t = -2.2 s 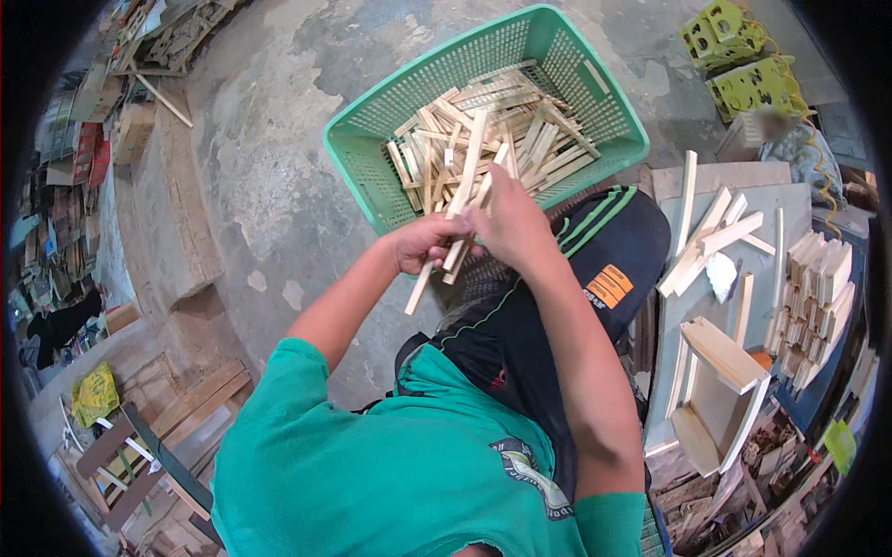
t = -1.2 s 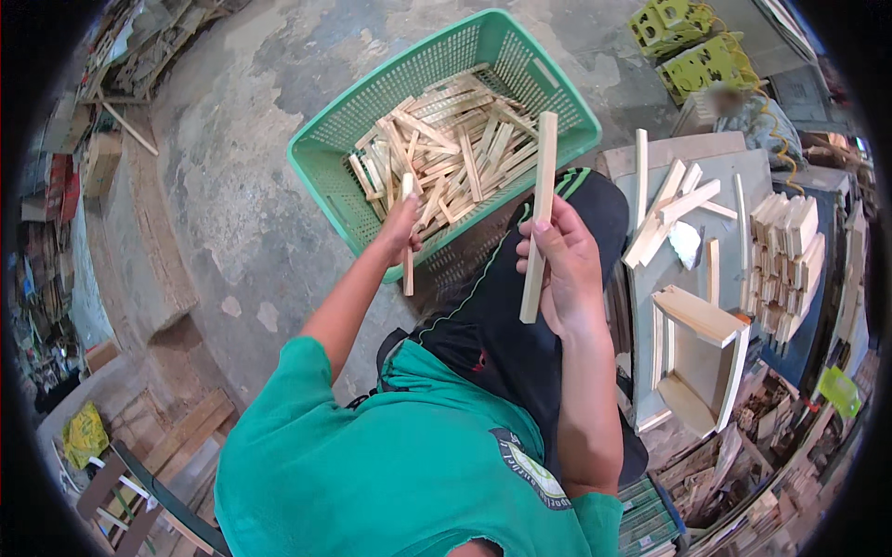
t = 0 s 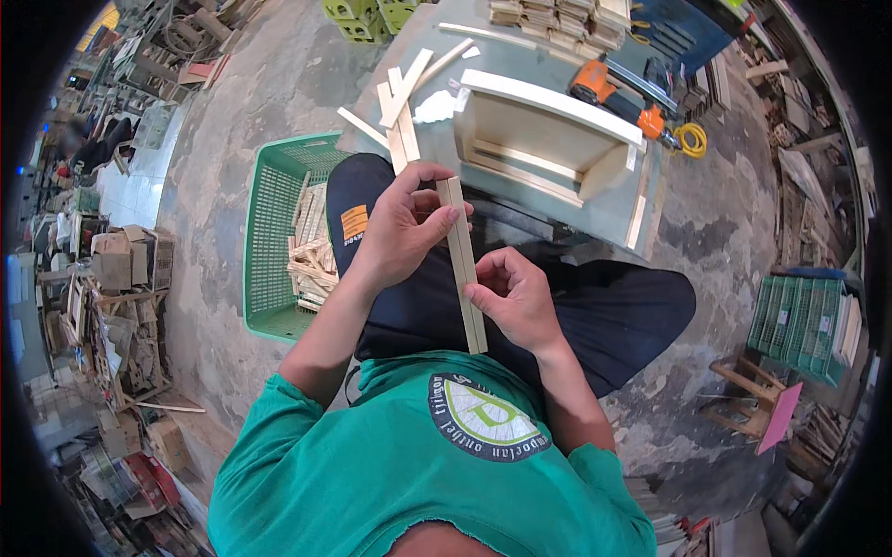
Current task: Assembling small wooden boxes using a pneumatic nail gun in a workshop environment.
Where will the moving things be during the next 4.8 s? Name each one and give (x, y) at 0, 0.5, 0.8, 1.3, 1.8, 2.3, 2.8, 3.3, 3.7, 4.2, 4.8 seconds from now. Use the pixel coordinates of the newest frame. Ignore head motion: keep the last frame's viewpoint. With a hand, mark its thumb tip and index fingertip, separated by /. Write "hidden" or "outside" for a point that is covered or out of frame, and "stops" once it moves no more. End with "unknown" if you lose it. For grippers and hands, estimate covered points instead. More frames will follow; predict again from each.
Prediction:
pale wooden slat: (468, 265) (458, 247) (451, 256) (498, 147) (549, 107) (551, 103) (563, 100) (550, 116) (547, 127) (550, 132) (550, 133)
pale wooden slat: (459, 266) (446, 250) (440, 261) (399, 177) (392, 162) (399, 156) (408, 158) (405, 172) (403, 172) (408, 181) (406, 182)
left hand: (454, 208)/(450, 177) (427, 176)/(423, 161) (417, 186)/(414, 169) (406, 107)/(412, 84) (467, 75)/(452, 85) (466, 71)/(454, 83) (454, 71)/(449, 85) (450, 76)/(442, 100) (452, 85)/(442, 104) (460, 98)/(451, 113) (462, 99)/(452, 118)
right hand: (467, 288)/(477, 273) (488, 342)/(479, 284) (481, 343)/(471, 296) (580, 227)/(583, 206) (641, 141)/(643, 130) (642, 137)/(648, 136) (652, 143)/(657, 135) (653, 160)/(650, 158) (640, 169)/(640, 167) stops

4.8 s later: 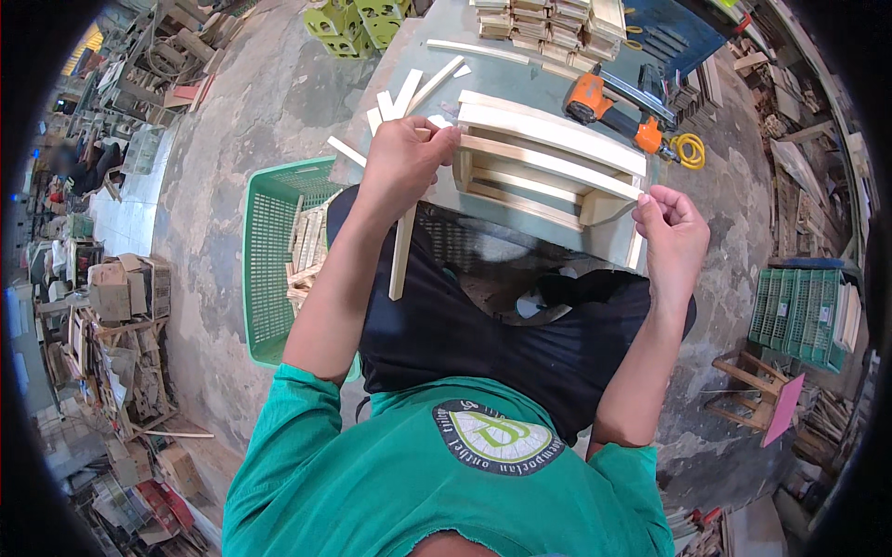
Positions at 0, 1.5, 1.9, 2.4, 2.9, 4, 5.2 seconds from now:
pale wooden slat: (406, 220) (629, 185) stops
small slatted wooden box: (546, 162) (533, 165) (535, 161) (529, 161) stops
left hand: (459, 133)/(449, 152) (603, 204)/(617, 193) (603, 201)/(618, 195) (604, 201)/(613, 197) (611, 204)/(610, 199) (608, 199)/(608, 191) (599, 197)/(604, 191)
right hand: (645, 194)/(646, 190) (626, 202)/(627, 187) (621, 230)/(627, 202) (614, 232)/(619, 203) (617, 233)/(621, 203) (626, 231)/(633, 201) (619, 224)/(621, 204)

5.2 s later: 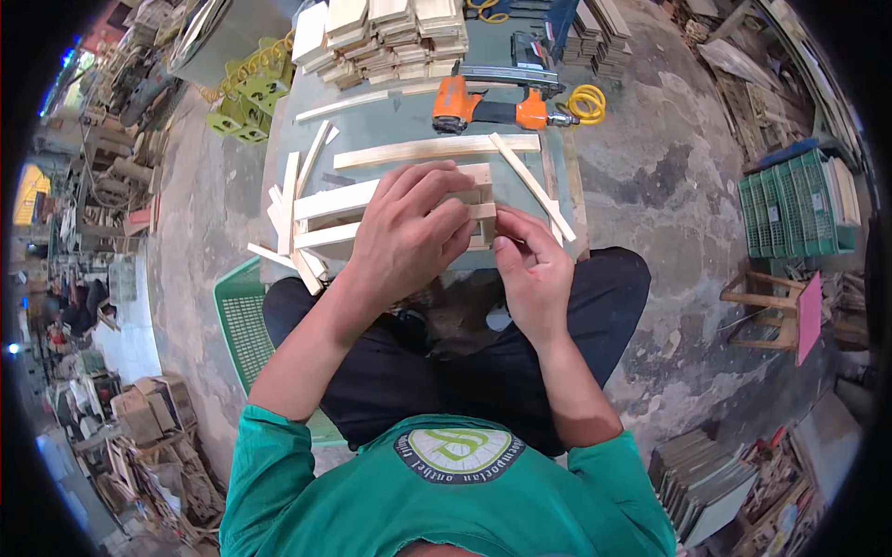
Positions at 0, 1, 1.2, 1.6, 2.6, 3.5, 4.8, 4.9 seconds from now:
orange pneumatic nail gun: (488, 106) (488, 106) (488, 106) (488, 106) (488, 106) (540, 83) (558, 272) (555, 272)
right hand: (502, 236)/(501, 213) (503, 238)/(499, 209) (504, 229)/(504, 202) (506, 221)/(501, 197) (508, 239)/(506, 206) (518, 100)/(509, 73) (529, 226)/(548, 264) (524, 226)/(547, 268)

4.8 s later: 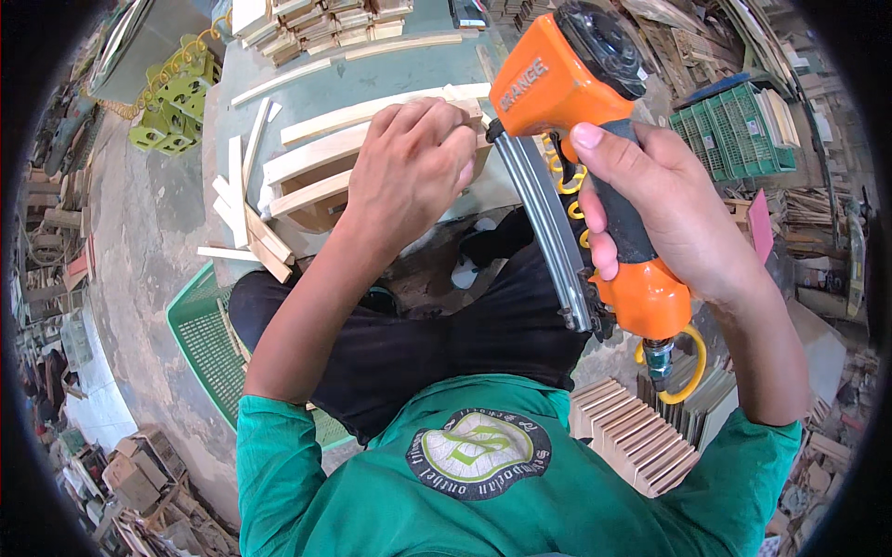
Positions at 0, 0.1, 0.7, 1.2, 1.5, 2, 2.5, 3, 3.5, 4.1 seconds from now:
pale wooden slat: (374, 171) (373, 172) (373, 174) (374, 171) (374, 171) (393, 164) (389, 160) (389, 160) (393, 160) (406, 165)
small slatted wooden box: (374, 167) (373, 167) (374, 168) (374, 166) (374, 166) (381, 163) (385, 161) (387, 160) (385, 159) (393, 161)
orange pneumatic nail gun: (592, 174) (591, 174) (588, 187) (563, 68) (470, 64) (411, 83) stops
left hand: (466, 162)/(457, 148) (465, 163)/(457, 149) (467, 161)/(454, 151) (463, 169)/(460, 151) (353, 225)/(301, 202) (324, 211)/(281, 191) (326, 205)/(291, 185) (328, 207)/(299, 194) stops
right hand: (572, 129)/(572, 173) (569, 128)/(574, 176) (562, 137)/(581, 212) (535, 67)/(551, 73) (464, 85)/(454, 52) (427, 46)/(420, 29) (320, 200)/(296, 184) (322, 194)/(300, 184) (322, 202)/(297, 191) (322, 186)/(310, 171)

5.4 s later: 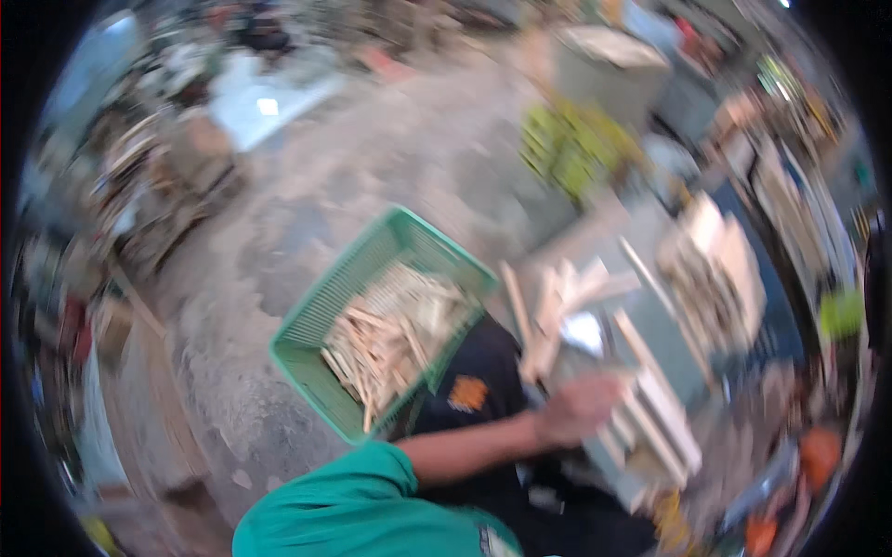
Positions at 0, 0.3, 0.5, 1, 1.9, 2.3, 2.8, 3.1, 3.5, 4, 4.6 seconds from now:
pale wooden slat: (649, 432) (651, 418) (660, 423) (655, 414) hidden hidden hidden (645, 428) (644, 430) (637, 423) (635, 412)
small slatted wooden box: (644, 439) (642, 415) (649, 422) (640, 415) (638, 415) (637, 414) (643, 423) (640, 421) (640, 428) (639, 418) (636, 413)
orange pneumatic nail gun: (787, 487) (766, 492) (746, 496) (661, 500) (659, 448) (660, 449) (677, 460) (746, 477) (724, 426) (693, 398) (699, 407)
left hand: (607, 412)/(619, 394) (616, 397)/(620, 388) (617, 394)/(619, 385) (609, 391)/(618, 380) unknown
right hand: (797, 484)/(789, 494) (815, 451)/(806, 432) (798, 459)/(787, 449) (656, 507)/(636, 520) (653, 461)/(631, 473) (648, 459)/(627, 471) (647, 475)/(632, 476) (730, 486)/(732, 476) (709, 438)/(736, 405) (664, 408)/(691, 380) (664, 454)/(664, 444)

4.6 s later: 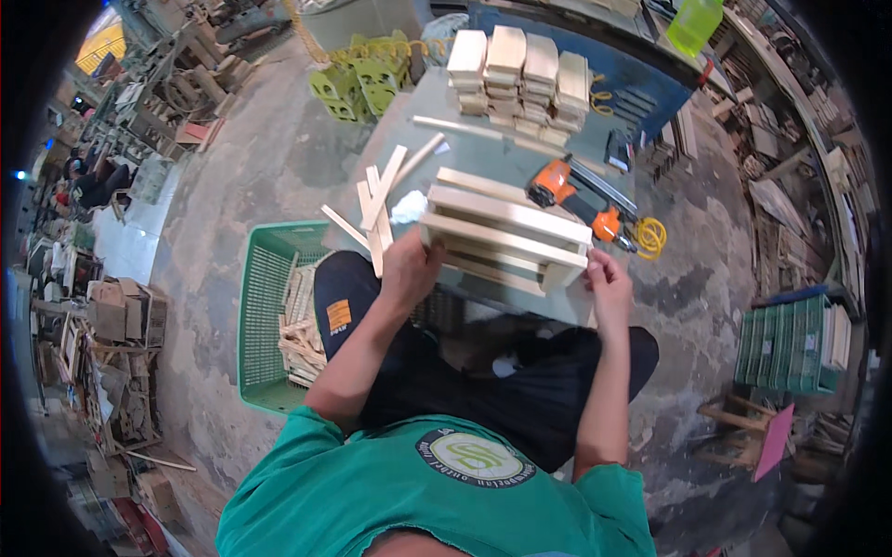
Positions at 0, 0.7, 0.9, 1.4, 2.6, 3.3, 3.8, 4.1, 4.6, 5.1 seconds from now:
pale wooden slat: (505, 240) (465, 206) (496, 254) (489, 268) (495, 264) stops
small slatted wooden box: (505, 240) (545, 202) (517, 224) (502, 232) (510, 231) stops
crumpled white plastic bag: (410, 209) (410, 209) (410, 209) (410, 209) (505, 317) (501, 364) (461, 338) (457, 345) (463, 336) (479, 341)
left hand: (442, 239)/(436, 236) (540, 309)/(546, 313) (510, 349)/(512, 350) (406, 267)/(400, 267) (442, 228)/(437, 213) (424, 236)/(412, 227) (480, 335)/(494, 330) (471, 342)/(484, 336) (467, 333)/(491, 328) (471, 341)/(495, 306)
right hand: (592, 261)/(589, 253) (603, 245)/(613, 225) (580, 217)/(572, 184) (557, 219)/(545, 189) (497, 307)/(499, 281) (501, 361)/(500, 339) (527, 318)/(546, 279) (567, 265)/(586, 237) (501, 337)/(513, 312) (491, 346)/(497, 313)

